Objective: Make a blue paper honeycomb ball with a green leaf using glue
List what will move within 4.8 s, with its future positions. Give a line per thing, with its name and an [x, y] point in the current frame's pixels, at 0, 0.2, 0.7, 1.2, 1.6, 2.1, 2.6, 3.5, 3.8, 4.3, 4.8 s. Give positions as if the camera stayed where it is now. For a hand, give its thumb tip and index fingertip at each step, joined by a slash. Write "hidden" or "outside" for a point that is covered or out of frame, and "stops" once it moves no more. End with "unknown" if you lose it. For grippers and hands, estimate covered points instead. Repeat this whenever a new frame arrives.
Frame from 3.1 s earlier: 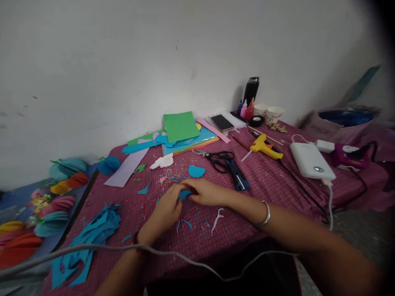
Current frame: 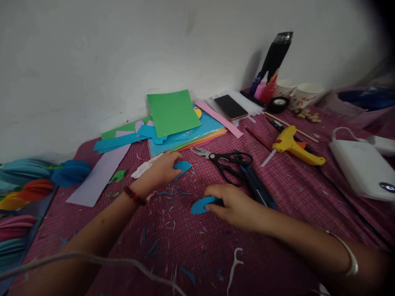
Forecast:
blue paper semicircle stack: [204, 205] [206, 202] [210, 191] [219, 190] [203, 187] [202, 195] [222, 202] [210, 199] [209, 199] [211, 199] [213, 205]
blue paper semicircle stack: [182, 168] [182, 168] [180, 171] [181, 198] [153, 219] [154, 216] [200, 241] [188, 208] [188, 211] [188, 217] [189, 220]
left hand: [180, 169]/[183, 162] [179, 171]/[183, 161] [178, 172]/[177, 171] [173, 203]/[178, 204] [160, 216]/[168, 212] [163, 213]/[155, 210] [179, 245]/[193, 249] [189, 202]/[190, 203] unknown
right hand: [209, 206]/[213, 210] [209, 204]/[212, 207] [212, 194]/[213, 189] [218, 193]/[222, 189] [211, 190]/[205, 183] [196, 207]/[202, 189] [196, 240]/[202, 236] [213, 189]/[204, 184] [210, 187]/[205, 179] [210, 192]/[203, 183] [209, 199]/[199, 182]

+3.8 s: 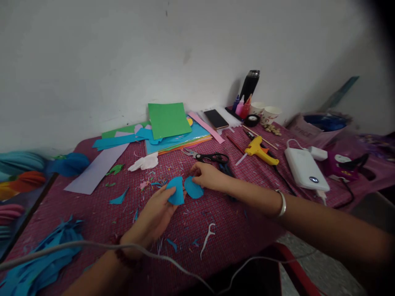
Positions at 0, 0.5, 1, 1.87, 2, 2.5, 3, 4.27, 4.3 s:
blue paper semicircle stack: [175, 191] [177, 194] [178, 195] [169, 160] [168, 159] [151, 177] hidden [162, 178] [162, 178]
right hand: [194, 180]/[191, 174] [194, 183]/[189, 177] [193, 189]/[186, 176] [194, 187]/[192, 186] [191, 183]/[191, 183] [194, 192]/[190, 192] [191, 191]/[189, 192] [192, 183]/[192, 190] [193, 184]/[193, 190]

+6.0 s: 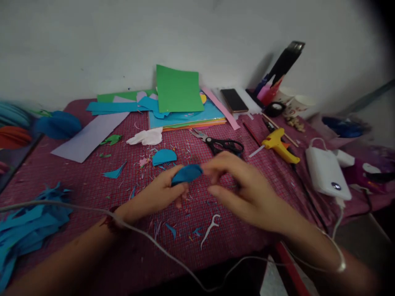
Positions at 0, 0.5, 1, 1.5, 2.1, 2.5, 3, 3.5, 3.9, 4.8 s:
left hand: [190, 186]/[190, 184] [187, 178]/[184, 185] [189, 179]/[187, 183] [181, 170]/[185, 172] [189, 175]/[183, 181] [185, 180]/[195, 168] [187, 174]/[184, 184] [192, 178]/[184, 187] [189, 178]/[189, 172] [193, 188]/[184, 187]
right hand: [208, 192]/[198, 171] [200, 170]/[191, 158] [199, 169]/[201, 177] [206, 159]/[207, 165] [201, 168]/[202, 176] [196, 176]/[197, 182] [197, 173]/[203, 178] [193, 176]/[203, 177] [195, 175]/[204, 179] [191, 186]/[199, 183]

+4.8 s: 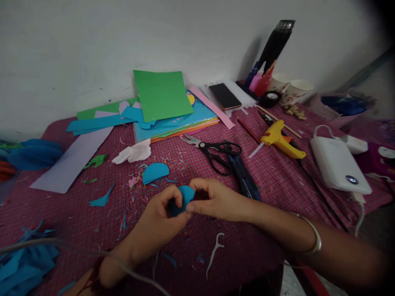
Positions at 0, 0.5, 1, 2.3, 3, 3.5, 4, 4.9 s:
blue paper semicircle stack: [183, 200] [184, 203] [183, 201] [183, 207] [185, 203] [181, 209] [181, 211] [191, 216]
yellow hot glue gun: [278, 136] [278, 136] [278, 136] [278, 136] [277, 136] [255, 149] [214, 173] [238, 174]
left hand: [188, 210]/[177, 210] [189, 210]/[180, 203] [185, 207]/[191, 185] [179, 204]/[184, 191] [166, 231]/[189, 216] [171, 224]/[188, 214] [182, 222]/[189, 210] [181, 210]/[182, 211]
right hand: [185, 210]/[194, 203] [186, 210]/[192, 206] [190, 191]/[196, 199] [192, 192]/[192, 195] [275, 141]/[272, 134] unknown

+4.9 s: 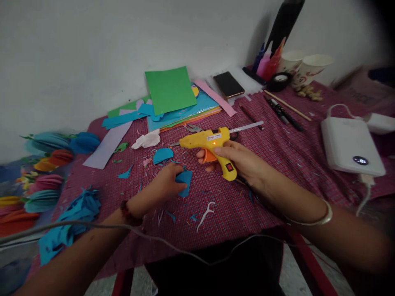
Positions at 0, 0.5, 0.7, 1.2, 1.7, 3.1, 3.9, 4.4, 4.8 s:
blue paper semicircle stack: [184, 182] [183, 182] [183, 183] [163, 180] [162, 180] [162, 175] stops
blue paper semicircle piece: hidden hidden [187, 189] [183, 181] stops
yellow hot glue gun: [210, 144] [209, 151] [206, 152] [200, 156] [198, 155] [201, 141] [207, 152] [198, 156] [184, 147]
white dental floss pick: [205, 215] [205, 215] [205, 215] [205, 215] [205, 215] [205, 215] [215, 213] [179, 192] [182, 191]
right hand: [210, 149]/[202, 148] [205, 154]/[199, 156] [203, 156]/[197, 157] [201, 155]/[198, 161] [200, 156]/[199, 163] [207, 151]/[202, 155] [204, 158]/[201, 161] [198, 165]/[195, 164] [188, 157]/[190, 161]

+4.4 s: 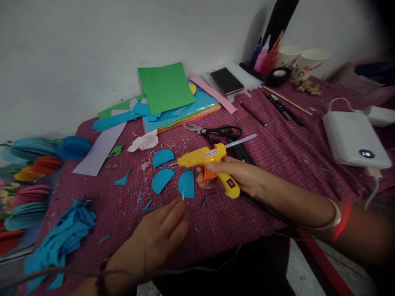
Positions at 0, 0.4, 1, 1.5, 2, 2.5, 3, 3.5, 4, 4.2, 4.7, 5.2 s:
yellow hot glue gun: [208, 159] [198, 152] [225, 178] [217, 178] [218, 177] [216, 175] [218, 177] [215, 176] [211, 180] [210, 182] [210, 179] [211, 177]
left hand: [181, 229]/[191, 222] [182, 212]/[191, 208] [181, 210]/[192, 209] [178, 210]/[191, 209] [175, 211]/[190, 209] stops
right hand: [205, 167]/[200, 167] [193, 159]/[194, 163] [216, 190]/[222, 186] [213, 188]/[220, 185] [212, 188]/[220, 184] [210, 185]/[216, 183] [212, 188]/[217, 184] [208, 186]/[211, 182] [204, 190]/[210, 187] [203, 193]/[209, 190] [203, 191]/[208, 189] [203, 188]/[207, 185]

